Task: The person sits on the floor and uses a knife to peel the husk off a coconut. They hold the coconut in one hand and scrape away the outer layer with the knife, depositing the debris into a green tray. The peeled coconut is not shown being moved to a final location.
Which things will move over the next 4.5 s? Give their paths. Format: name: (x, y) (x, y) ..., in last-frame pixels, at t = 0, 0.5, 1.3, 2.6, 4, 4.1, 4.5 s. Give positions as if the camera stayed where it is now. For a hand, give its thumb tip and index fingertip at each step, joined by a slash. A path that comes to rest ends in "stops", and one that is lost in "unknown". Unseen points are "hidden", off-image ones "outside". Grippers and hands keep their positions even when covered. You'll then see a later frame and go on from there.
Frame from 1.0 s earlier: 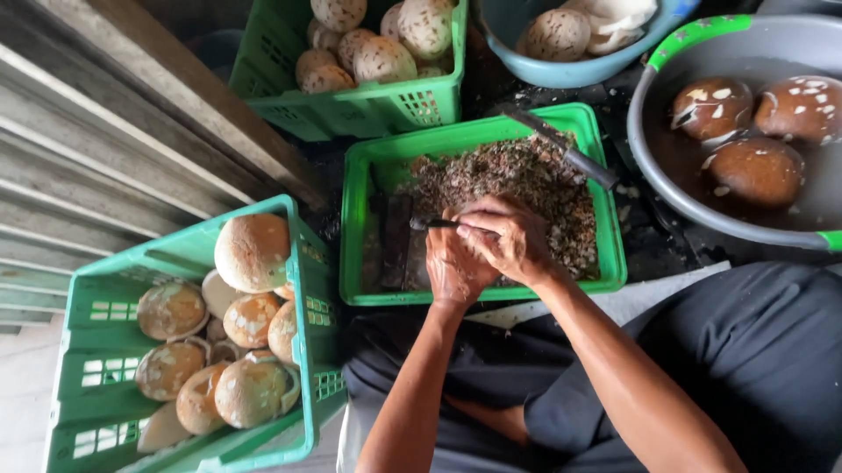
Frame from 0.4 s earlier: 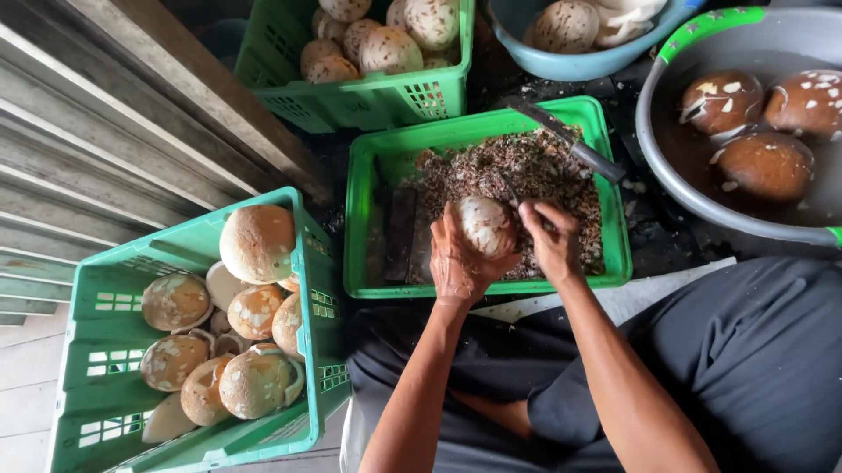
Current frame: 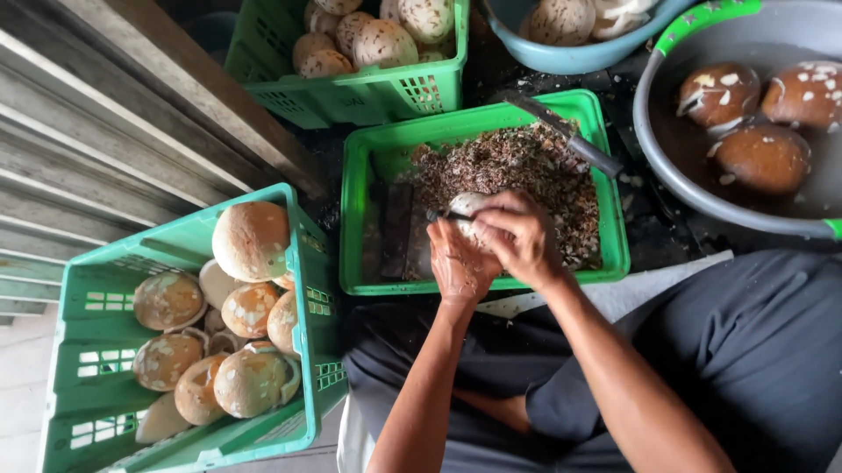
small dark peeling knife: (459, 217) (496, 205) (512, 198) (470, 198) (483, 198) (480, 198) (465, 200)
left hand: (490, 242)/(456, 222) (514, 257)/(449, 204) (510, 259)/(455, 196) (506, 257)/(467, 192) (509, 250)/(459, 194) (507, 250)/(458, 193) (504, 245)/(452, 199)
right hand: (473, 225)/(476, 223) (496, 218)/(495, 216) (511, 198)/(508, 200) (469, 205)/(471, 201) (480, 197)/(477, 200) (484, 200)/(483, 199) (474, 209)/(473, 213)

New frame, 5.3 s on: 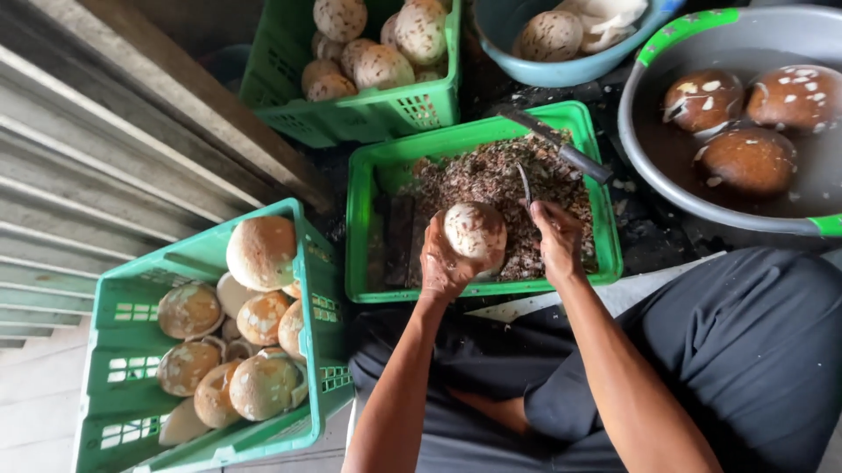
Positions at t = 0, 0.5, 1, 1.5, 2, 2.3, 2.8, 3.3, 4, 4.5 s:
small dark peeling knife: (528, 194) (452, 203) (460, 202) (458, 193) (457, 216) (453, 223) (446, 234) (435, 230) (471, 200) (459, 190)
right hand: (532, 202)/(527, 201) (460, 209)/(462, 205) (468, 204)/(474, 202) (469, 204)/(474, 200) (466, 222)/(464, 220) (475, 220)/(474, 224) (461, 241)/(460, 232) (447, 231)/(446, 228) (459, 203)/(468, 201) (459, 197)/(469, 195)

